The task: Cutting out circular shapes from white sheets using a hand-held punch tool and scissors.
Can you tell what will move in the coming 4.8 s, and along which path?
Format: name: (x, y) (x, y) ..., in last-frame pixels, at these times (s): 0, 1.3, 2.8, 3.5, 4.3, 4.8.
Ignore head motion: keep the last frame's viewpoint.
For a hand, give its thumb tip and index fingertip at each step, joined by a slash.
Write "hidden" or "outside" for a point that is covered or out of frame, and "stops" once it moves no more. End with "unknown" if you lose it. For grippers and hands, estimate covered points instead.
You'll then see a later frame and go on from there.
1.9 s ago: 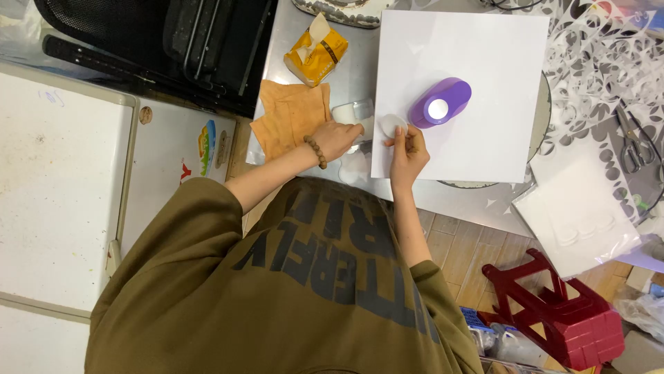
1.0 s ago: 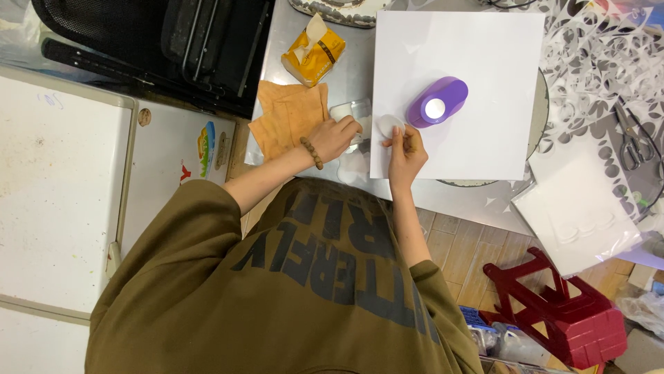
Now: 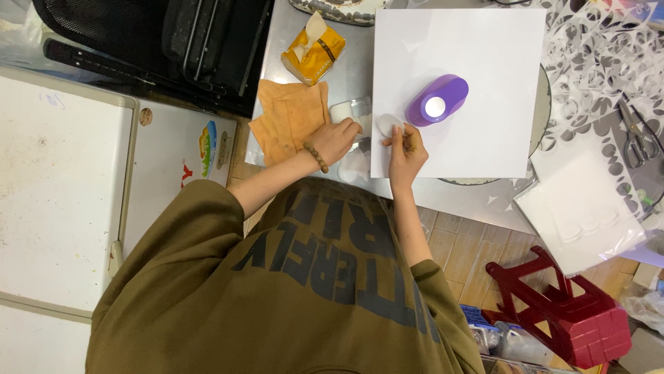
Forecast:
square white board: (458, 95) (458, 95) (439, 101) (441, 106) (441, 113) (439, 130)
white cut-out circles: (388, 125) (384, 125) (363, 130) (361, 134) hidden hidden
left hand: (350, 137)/(354, 132) (351, 150)/(359, 124) (349, 123)/(350, 124) (356, 135)/(358, 123) (365, 155)/(370, 125) (352, 118)/(352, 97)
right hand: (396, 127)/(394, 127) (392, 128)/(392, 127) (368, 136)/(362, 145) (351, 141)/(366, 147) (398, 208)/(402, 205) (494, 231)/(502, 229)

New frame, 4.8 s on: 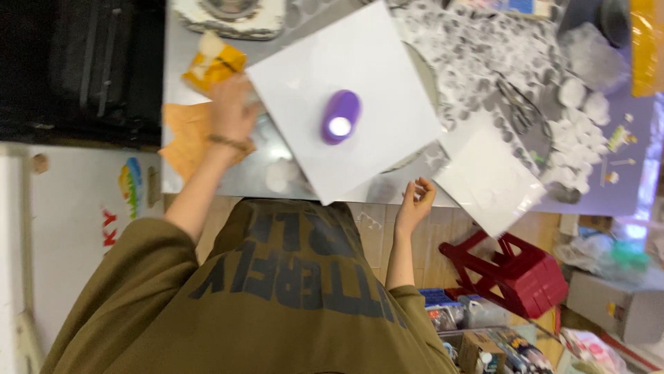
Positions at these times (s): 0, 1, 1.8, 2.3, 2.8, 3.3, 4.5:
white sheets with punched holes: (477, 143) (468, 143) (519, 193) (547, 157) (480, 162) (456, 131) (430, 109)
left hand: (255, 103)/(249, 83) (442, 189)/(438, 181) (464, 168)/(461, 165) (488, 138)/(468, 106) (427, 157)/(427, 135) (411, 106)/(411, 99) (394, 87)/(391, 78)
right hand: (412, 183)/(419, 180) (478, 171)/(484, 166) (549, 223)/(539, 193) (614, 220)/(615, 165) (542, 163)/(539, 132) (468, 136)/(484, 137) (431, 132)/(416, 132)

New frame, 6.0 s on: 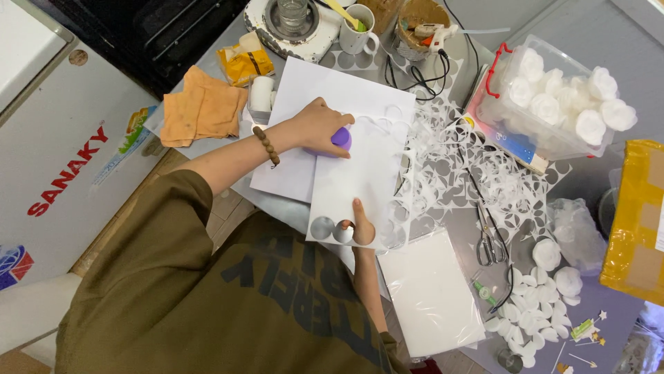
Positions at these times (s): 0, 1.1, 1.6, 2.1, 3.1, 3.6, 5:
purple circle punch: (332, 139) (345, 141) (355, 137) (356, 141) (352, 147) stops
white sheets with punched holes: (361, 179) (375, 178) (382, 176) (382, 159) (384, 158) (380, 149) (378, 131)
left hand: (346, 159)/(350, 127) (356, 155)/(342, 135) (368, 155)/(368, 114) (369, 159)/(371, 97) (362, 158)/(364, 129) (362, 150)/(362, 119) (363, 151)/(361, 129)
right hand: (357, 199)/(348, 202) (371, 204)/(361, 210) (378, 202)/(367, 207) (377, 183)/(369, 186) (380, 180)/(373, 188) (381, 180)/(371, 192) (379, 161)/(376, 168)

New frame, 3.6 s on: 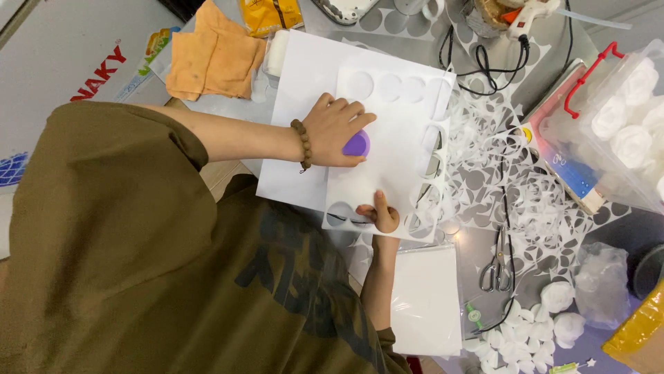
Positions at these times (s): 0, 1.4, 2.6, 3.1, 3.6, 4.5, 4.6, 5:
purple circle punch: (350, 143) (346, 149) (291, 138) stops
white sheets with punched holes: (389, 154) (390, 133) (399, 203) (347, 152) (355, 155) (356, 149) (359, 147) (348, 146)
metal scissors: (496, 264) (496, 264) (496, 264) (484, 269) (468, 321) (377, 241) (377, 241) (407, 269)
left hand: (356, 161)/(365, 124) (354, 164)/(359, 138) (382, 237)/(347, 248) (350, 190)/(331, 216) (370, 193)/(334, 222) (368, 205)/(354, 229) (369, 202)/(347, 224) (363, 194)/(338, 220)
right hand: (379, 191)/(368, 199) (381, 171)/(378, 175) (402, 259)/(394, 265) (492, 281)/(504, 272) (436, 300)/(457, 305) (389, 260)/(396, 249) (387, 261)/(397, 249) (383, 268)/(412, 261)

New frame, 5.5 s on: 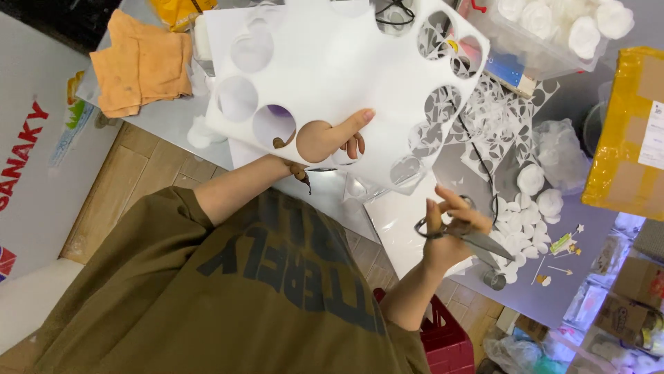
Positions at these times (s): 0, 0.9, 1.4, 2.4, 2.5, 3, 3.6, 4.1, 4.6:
white sheets with punched holes: (342, 83) (339, 76) (336, 69) (345, 79) (347, 79) (337, 86) (332, 97) (329, 92) (315, 46)
metal scissors: (465, 232) (408, 161) (408, 192) (368, 175) (368, 175) (384, 169) (394, 147) (400, 145) (384, 202)
left hand: (369, 112)/(352, 155) (363, 120)/(372, 140) (364, 100)/(353, 144) (370, 124)/(353, 156) (367, 126)/(355, 153) (362, 136)/(345, 157) (358, 145)/(339, 173) (357, 139)/(340, 167) (356, 91)/(351, 125)
right hand: (428, 202)/(457, 207) (398, 173)/(415, 159) (393, 184)/(413, 179) (386, 180)/(383, 153) (386, 180)/(381, 153) (395, 172)/(397, 161) (411, 155)/(409, 137) (406, 155)/(415, 142) (384, 220)/(370, 176)

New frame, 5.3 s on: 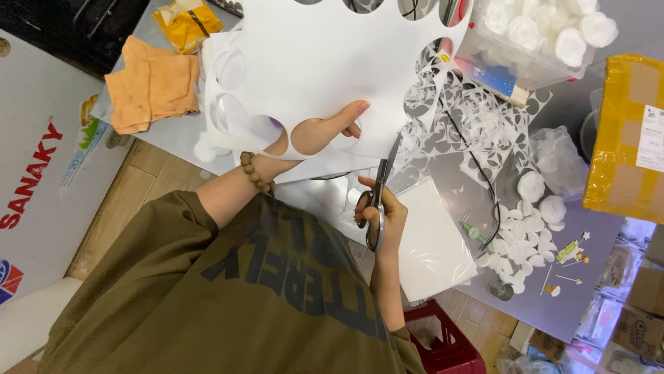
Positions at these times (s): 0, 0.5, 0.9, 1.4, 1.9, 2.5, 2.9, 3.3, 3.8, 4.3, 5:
white sheets with punched holes: (327, 68) (349, 78) (378, 97) (380, 110) (382, 123) (368, 134) (413, 109) (409, 127) (362, 101) (381, 95) (377, 105)
metal scissors: (378, 192) (388, 188) (389, 204) (426, 173) (436, 172) (458, 187) (443, 191) (422, 189) (376, 210) (380, 197) (378, 196)
left hand: (355, 110)/(371, 112) (371, 130)/(385, 135) (388, 144)/(383, 168) (392, 158)/(380, 181) (390, 171)/(370, 196) (372, 183)/(347, 198) (353, 121)/(352, 138) (387, 154)/(392, 158) (359, 145)/(363, 148) (377, 140)/(382, 140) (377, 135)/(380, 146)
right hand: (368, 214)/(360, 179) (377, 208)/(367, 188) (382, 182)/(380, 182) (402, 177)/(399, 167) (405, 173)/(406, 165) (430, 190)/(443, 173) (407, 177)/(426, 180) (404, 168)/(416, 176) (369, 208)/(365, 205) (377, 207)/(363, 187) (366, 196)/(361, 192)

